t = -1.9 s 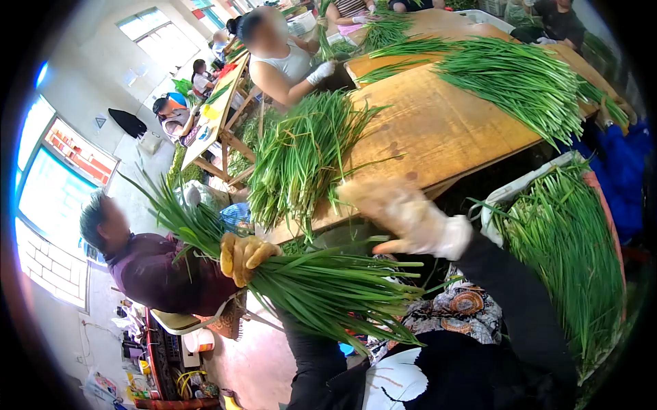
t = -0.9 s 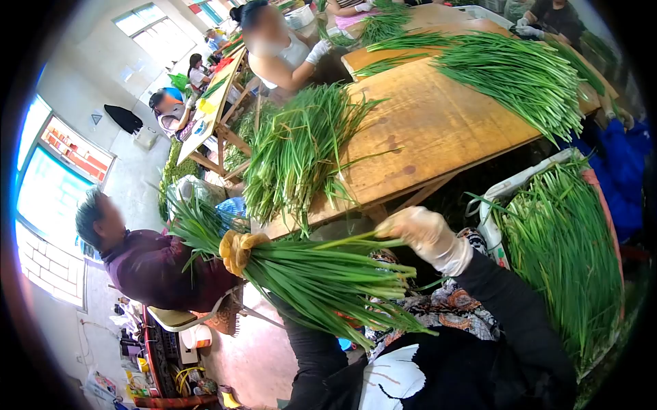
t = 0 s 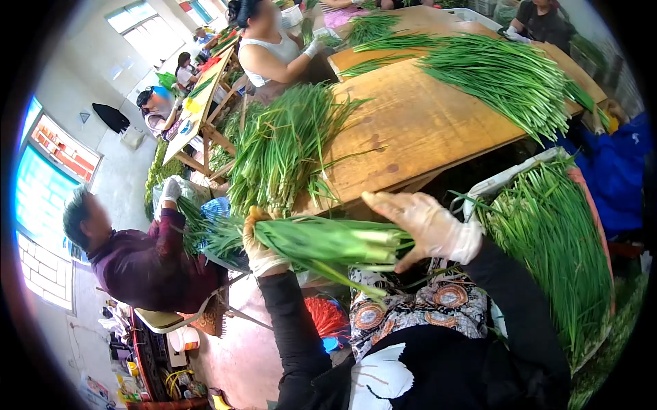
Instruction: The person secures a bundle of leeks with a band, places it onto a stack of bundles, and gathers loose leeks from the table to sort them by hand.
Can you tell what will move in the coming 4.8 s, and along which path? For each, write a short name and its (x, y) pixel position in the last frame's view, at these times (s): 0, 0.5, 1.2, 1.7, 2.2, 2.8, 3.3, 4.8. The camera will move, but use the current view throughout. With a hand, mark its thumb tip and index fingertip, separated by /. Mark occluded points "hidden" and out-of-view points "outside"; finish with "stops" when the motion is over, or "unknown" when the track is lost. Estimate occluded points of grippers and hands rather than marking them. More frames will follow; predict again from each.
large bunch of green leeks: (308, 242) (332, 222) (316, 220) (266, 231) (290, 232) (289, 224) (315, 220) (287, 236)
left hand: (247, 217)/(256, 210) (279, 201)/(287, 194) (277, 223)/(261, 204) (204, 241)/(212, 234) (220, 231)/(226, 222) (239, 234)/(227, 224) (246, 226)/(256, 212) (244, 258)/(223, 242)
right hand: (401, 250)/(385, 191) (433, 218)/(425, 196) (407, 236)/(406, 226) (481, 269)/(486, 265) (356, 272)/(332, 246) (436, 271)/(423, 244) (389, 191)/(379, 190) (445, 199)/(458, 206)

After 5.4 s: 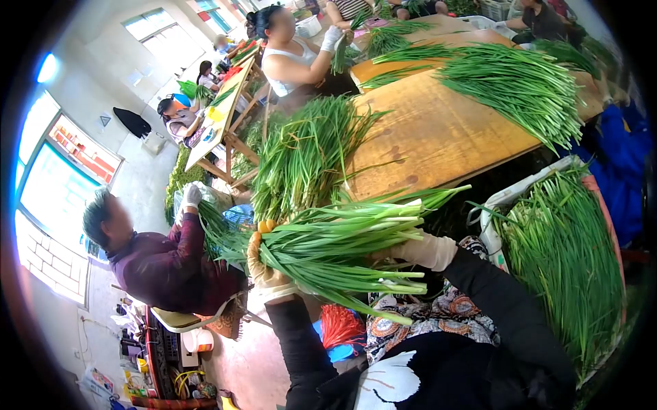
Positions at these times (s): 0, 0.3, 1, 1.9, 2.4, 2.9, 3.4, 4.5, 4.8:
large bunch of green leeks: (318, 246) (293, 245) (290, 277) (298, 276) (371, 158) (415, 119) (414, 122) (410, 126) (410, 126)
left hand: (253, 237)/(258, 226) (230, 254)/(233, 243) (227, 261)/(227, 248) (235, 254)/(234, 236) (362, 156)/(359, 151) (375, 85)/(359, 85) (420, 181)/(387, 156) (399, 214)/(403, 205) (402, 219)/(406, 219)
right hand: (386, 268)/(364, 245) (478, 222)/(466, 236) (440, 216)/(435, 226) (449, 227)/(432, 197) (414, 273)/(404, 187) (428, 117)/(430, 112) (420, 164)/(443, 123) (417, 188)/(428, 200) (416, 221)/(434, 228)

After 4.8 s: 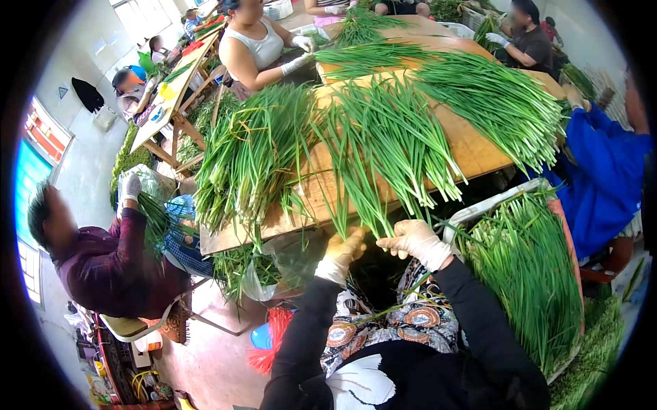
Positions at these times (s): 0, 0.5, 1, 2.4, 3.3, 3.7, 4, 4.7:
small bunch of green leeks: (339, 195) (340, 199) (352, 189) (349, 190) (344, 184) (367, 167) (344, 172) (349, 176)
left hand: (362, 232)/(365, 230) (348, 232)/(348, 225) (361, 221)/(370, 218) (356, 234)/(359, 234) (369, 239)/(372, 228) (386, 224)/(393, 223) (378, 210)/(389, 214) (378, 216)/(385, 212)
right hand: (380, 240)/(398, 246) (386, 224)/(409, 216) (372, 236)/(390, 237) (368, 259)/(381, 258) (394, 314)/(413, 309) (411, 213)/(433, 201) (421, 199)/(430, 205) (403, 200)/(411, 203)

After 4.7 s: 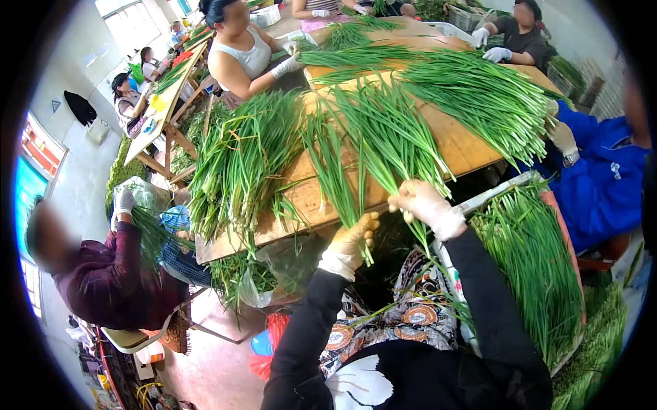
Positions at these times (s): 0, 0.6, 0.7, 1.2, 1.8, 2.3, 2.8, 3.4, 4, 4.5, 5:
small bunch of green leeks: (337, 179) (356, 178) (347, 173) (279, 127) (342, 166) (354, 175) (339, 189) (345, 193) (351, 195) (328, 172) (340, 180)
left hand: (367, 217)/(374, 214) (384, 212)/(392, 206) (374, 199)/(382, 195) (280, 157)/(312, 146) (365, 195)/(376, 202) (384, 210)/(387, 206) (365, 228)/(372, 213) (375, 239)/(385, 227) (386, 241)/(390, 229) (365, 210)/(363, 198) (370, 220)/(377, 215)
right hand: (391, 201)/(399, 203) (382, 253)/(398, 256) (386, 286)/(400, 283) (328, 185)/(328, 173) (394, 225)/(410, 217) (403, 249)/(427, 243) (450, 229)/(457, 226) (397, 230)/(399, 234) (392, 252)/(387, 264) (416, 281)/(429, 277) (405, 136)/(402, 135)

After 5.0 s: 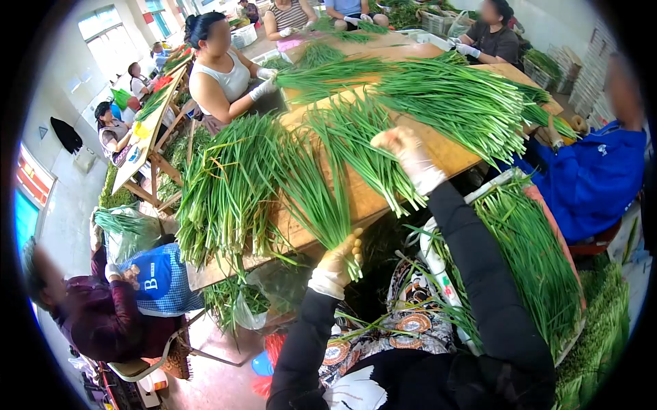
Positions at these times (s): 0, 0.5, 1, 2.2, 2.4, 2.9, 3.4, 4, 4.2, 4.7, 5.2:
small bunch of green leeks: (320, 200) (323, 200) (323, 204) (325, 198) (335, 202) (312, 191) (320, 188) (338, 201) (337, 199) (305, 168) (331, 185)
left hand: (352, 237)/(360, 231) (348, 234)/(358, 233) (362, 238)/(364, 232) (353, 230)/(360, 224) (368, 235)/(369, 237) (355, 227)/(357, 223) (346, 228)/(354, 225) (367, 237)/(374, 232) (373, 243)/(374, 233) (330, 217)/(344, 205) (368, 224)/(372, 218)
right hand: (380, 151)/(377, 151) (383, 202)/(402, 200) (387, 234)/(396, 239) (398, 210)/(407, 217) (375, 263)/(383, 266) (382, 284)/(392, 284) (405, 210)/(416, 211) (378, 260)/(376, 278) (378, 262)/(388, 264) (391, 282)/(395, 278) (404, 214)/(419, 215)

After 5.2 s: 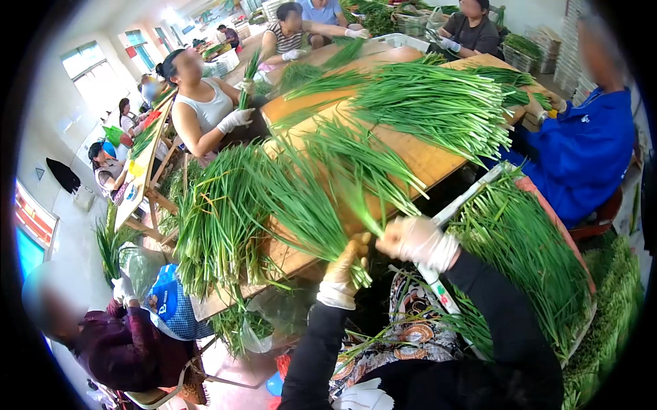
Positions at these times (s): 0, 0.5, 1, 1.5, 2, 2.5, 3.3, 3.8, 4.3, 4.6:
large bunch of green leeks: (368, 164) (368, 164) (368, 164) (368, 164) (368, 164) (368, 164) (367, 166) (317, 219) (318, 212) (318, 212)
small bunch of green leeks: (310, 210) (284, 198) (236, 145) (330, 209) (308, 218) (323, 219) (268, 199) (263, 139) (384, 166) (407, 167)
left hand: (351, 244)/(356, 238) (337, 236)/(335, 230) (260, 177)/(272, 163) (361, 258)/(368, 250) (348, 248)/(354, 240) (359, 262)/(365, 258) (302, 234)/(305, 227) (311, 191)/(317, 179) (400, 251)/(374, 223) (412, 293)/(405, 256)
right hand: (383, 232)/(399, 230) (359, 273)/(369, 271) (325, 259)/(319, 246) (422, 175)/(425, 172) (379, 236)/(385, 230) (363, 266)/(372, 273) (394, 184)/(408, 160) (345, 231)/(337, 207) (380, 220)/(374, 210) (410, 215)/(392, 206)

